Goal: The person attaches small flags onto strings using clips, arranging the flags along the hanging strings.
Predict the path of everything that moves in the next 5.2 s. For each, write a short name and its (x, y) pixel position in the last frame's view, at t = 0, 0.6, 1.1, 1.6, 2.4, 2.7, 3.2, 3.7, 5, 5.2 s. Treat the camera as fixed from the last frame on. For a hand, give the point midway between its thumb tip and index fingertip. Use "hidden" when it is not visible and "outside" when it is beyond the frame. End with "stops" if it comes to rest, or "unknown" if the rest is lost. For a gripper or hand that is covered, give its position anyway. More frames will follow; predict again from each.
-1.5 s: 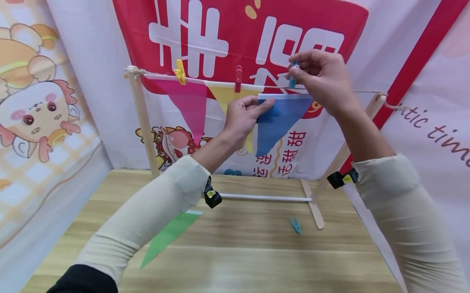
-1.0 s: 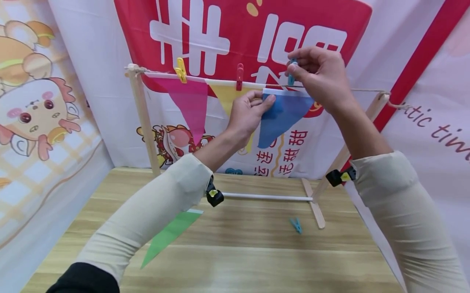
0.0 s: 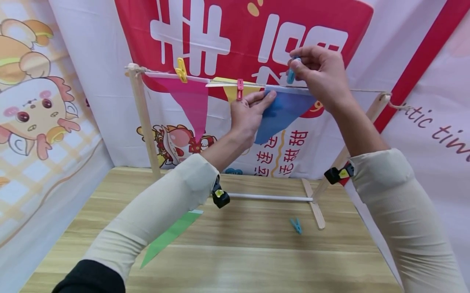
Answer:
blue triangular flag: (281, 108) (280, 103) (277, 97) (282, 103) (284, 109) stops
light blue clothespin: (292, 72) (295, 69) (297, 65) (299, 66) (291, 76) (289, 79) (287, 82) stops
left hand: (269, 91) (268, 83) (265, 74) (268, 83) (270, 92) (270, 90) (269, 89) (271, 90) (248, 84) (249, 86)
right hand: (286, 58) (290, 54) (291, 51) (293, 50) (289, 58) (286, 61) (280, 68) (280, 68) (278, 70) (277, 70)

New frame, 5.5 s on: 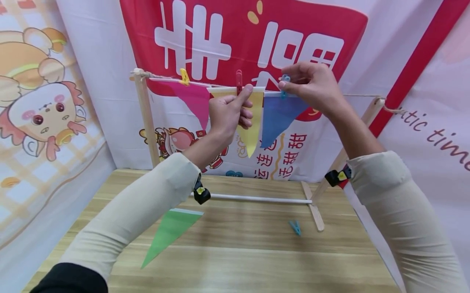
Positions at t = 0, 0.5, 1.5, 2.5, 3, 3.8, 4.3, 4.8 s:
left hand: (247, 94) (237, 103) (232, 118) (219, 145) (216, 158) (214, 167) (209, 177) (202, 188)
right hand: (276, 77) (288, 70) (296, 94) (286, 132) (282, 148) (281, 168) (279, 183) (280, 198)

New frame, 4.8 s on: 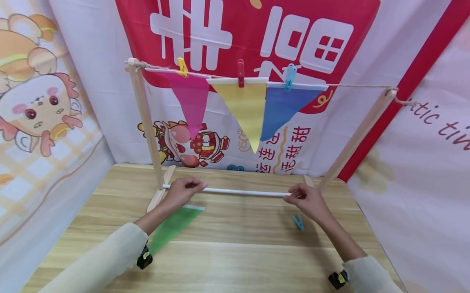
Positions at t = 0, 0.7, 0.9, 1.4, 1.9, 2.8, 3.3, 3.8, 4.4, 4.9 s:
green triangular flag: (173, 225) (173, 225) (173, 225) (172, 224) (172, 223) (195, 207) (204, 201) (216, 191) (232, 181) (242, 168)
teal clothespin: (299, 222) (299, 222) (299, 222) (299, 223) (300, 223) (302, 219) (302, 214) (303, 202) (303, 193) (305, 183)
left hand: (202, 184) (188, 198) (183, 202) (180, 204) (181, 205) (196, 190) (207, 183) (217, 176) (228, 167) (238, 155)
right hand: (283, 194) (292, 209) (293, 211) (291, 215) (289, 217) (290, 212) (290, 209) (290, 198) (292, 188) (292, 176)

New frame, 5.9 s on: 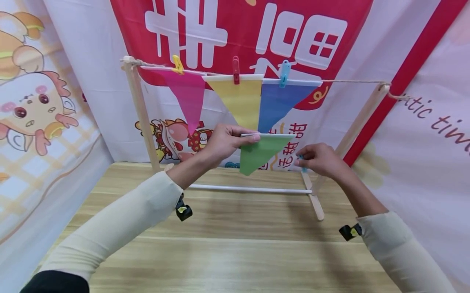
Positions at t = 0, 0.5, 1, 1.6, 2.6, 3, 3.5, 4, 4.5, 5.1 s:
green triangular flag: (261, 151) (266, 144) (274, 135) (280, 126) (285, 119) (292, 117) (304, 117) (315, 122) (323, 128) (331, 115)
teal clothespin: (303, 164) (304, 157) (312, 144) (319, 133) (330, 112) (334, 93) (336, 80) (341, 77) (345, 73) (346, 70)
left hand: (255, 135) (261, 125) (269, 116) (273, 108) (277, 101) (286, 99) (296, 97) (306, 102) (316, 108) (319, 97)
right hand: (291, 159) (292, 152) (300, 138) (307, 125) (319, 101) (326, 79) (329, 64) (337, 61) (342, 57) (346, 52)

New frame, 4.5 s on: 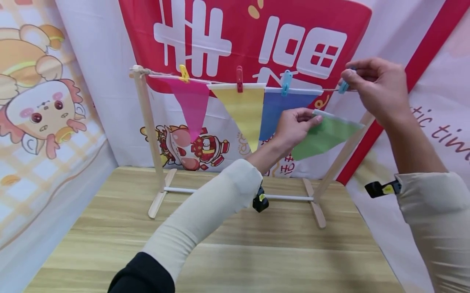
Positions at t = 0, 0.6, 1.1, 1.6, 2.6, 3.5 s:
green triangular flag: (323, 135) (331, 122) (334, 120) (339, 113) stops
left hand: (317, 116) (319, 105) (322, 102) (326, 96) (325, 95) (321, 110)
right hand: (341, 67) (346, 62) (347, 63) (352, 63) (344, 73) (343, 70)

